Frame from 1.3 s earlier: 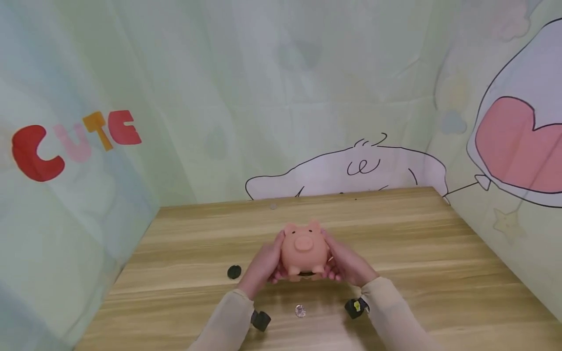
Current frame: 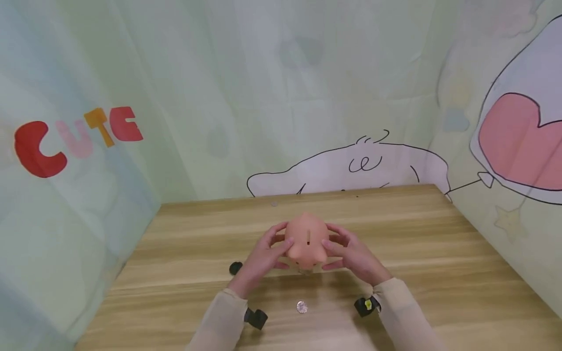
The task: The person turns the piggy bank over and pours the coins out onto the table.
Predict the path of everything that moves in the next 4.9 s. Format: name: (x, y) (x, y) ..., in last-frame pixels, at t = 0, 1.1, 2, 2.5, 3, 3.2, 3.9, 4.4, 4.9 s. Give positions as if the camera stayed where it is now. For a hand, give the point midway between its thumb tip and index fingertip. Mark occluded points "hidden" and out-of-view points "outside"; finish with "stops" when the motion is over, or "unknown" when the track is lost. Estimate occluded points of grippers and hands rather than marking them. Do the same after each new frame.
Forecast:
left hand: (281, 229) (280, 248) (282, 234) (283, 228) (281, 229) (283, 232) (278, 246) (282, 233) (282, 231)
right hand: (310, 233) (313, 245) (310, 234) (311, 228) (316, 227) (317, 231) (316, 246) (313, 233) (315, 231)

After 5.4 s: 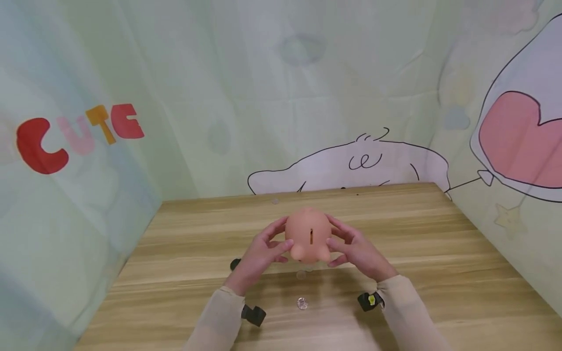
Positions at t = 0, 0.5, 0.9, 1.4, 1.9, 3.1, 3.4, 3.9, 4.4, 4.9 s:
pink piggy bank: (308, 236) (310, 237) (312, 243) (310, 248) (311, 242) (310, 242) (310, 243) (310, 249) stops
left hand: (282, 227) (283, 228) (284, 240) (280, 248) (284, 236) (285, 231) (284, 233) (280, 248) (281, 248) (283, 237)
right hand: (313, 227) (314, 227) (315, 235) (314, 244) (314, 231) (314, 230) (314, 231) (313, 245) (313, 244) (312, 235)

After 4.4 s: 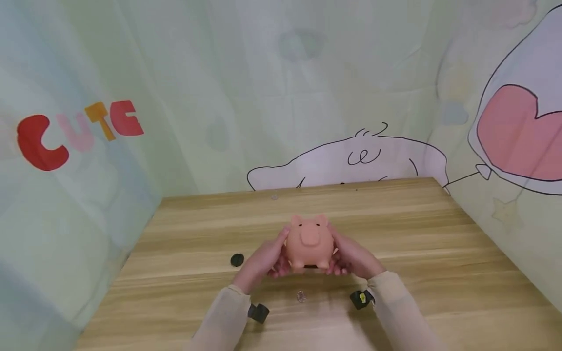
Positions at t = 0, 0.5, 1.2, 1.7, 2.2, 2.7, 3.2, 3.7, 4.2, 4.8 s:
left hand: (280, 243) (282, 232) (283, 227) (285, 229) (282, 246) (283, 240) (281, 231) (281, 230) (284, 230) (280, 233)
right hand: (312, 239) (311, 230) (312, 226) (313, 228) (313, 242) (310, 238) (309, 230) (309, 229) (309, 227) (312, 234)

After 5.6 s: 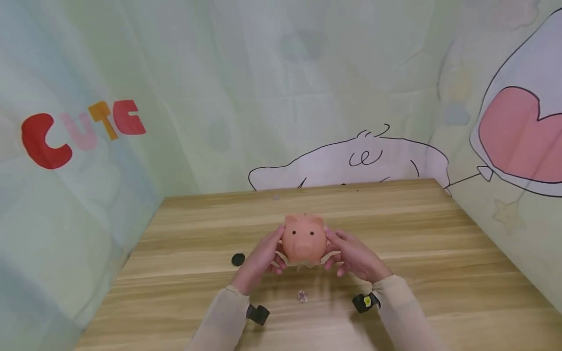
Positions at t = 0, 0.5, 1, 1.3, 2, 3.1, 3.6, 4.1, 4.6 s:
left hand: (277, 232) (279, 228) (281, 227) (283, 227) (283, 227) (281, 225) (285, 243) (279, 244) (278, 243)
right hand: (311, 233) (310, 230) (313, 228) (314, 227) (314, 228) (314, 226) (316, 232) (318, 242) (317, 240)

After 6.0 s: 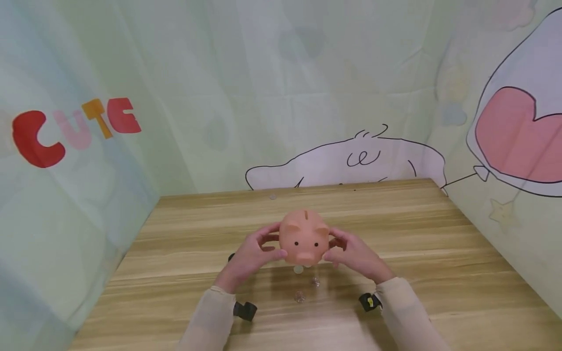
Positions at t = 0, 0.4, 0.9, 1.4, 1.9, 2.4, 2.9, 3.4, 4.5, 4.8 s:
pink piggy bank: (304, 237) (304, 237) (306, 235) (307, 234) (305, 241) (305, 248) (307, 243) (308, 235) (310, 241) (309, 250)

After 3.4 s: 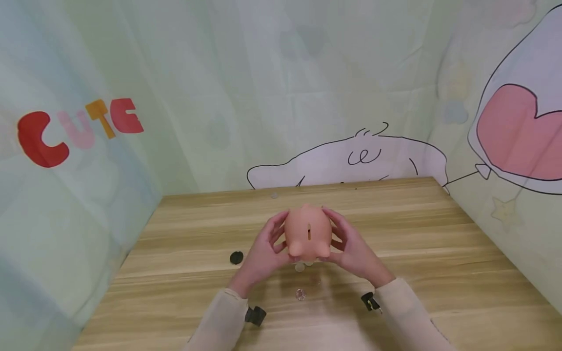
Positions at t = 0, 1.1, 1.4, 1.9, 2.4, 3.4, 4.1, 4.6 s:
pink piggy bank: (308, 233) (310, 239) (309, 248) (310, 244) (310, 240) (309, 236) (309, 243) (308, 252)
left hand: (285, 230) (283, 230) (282, 232) (285, 232) (286, 237) (286, 234) (283, 233) (281, 244)
right hand: (308, 231) (312, 233) (310, 235) (311, 232) (311, 237) (312, 234) (312, 232) (314, 242)

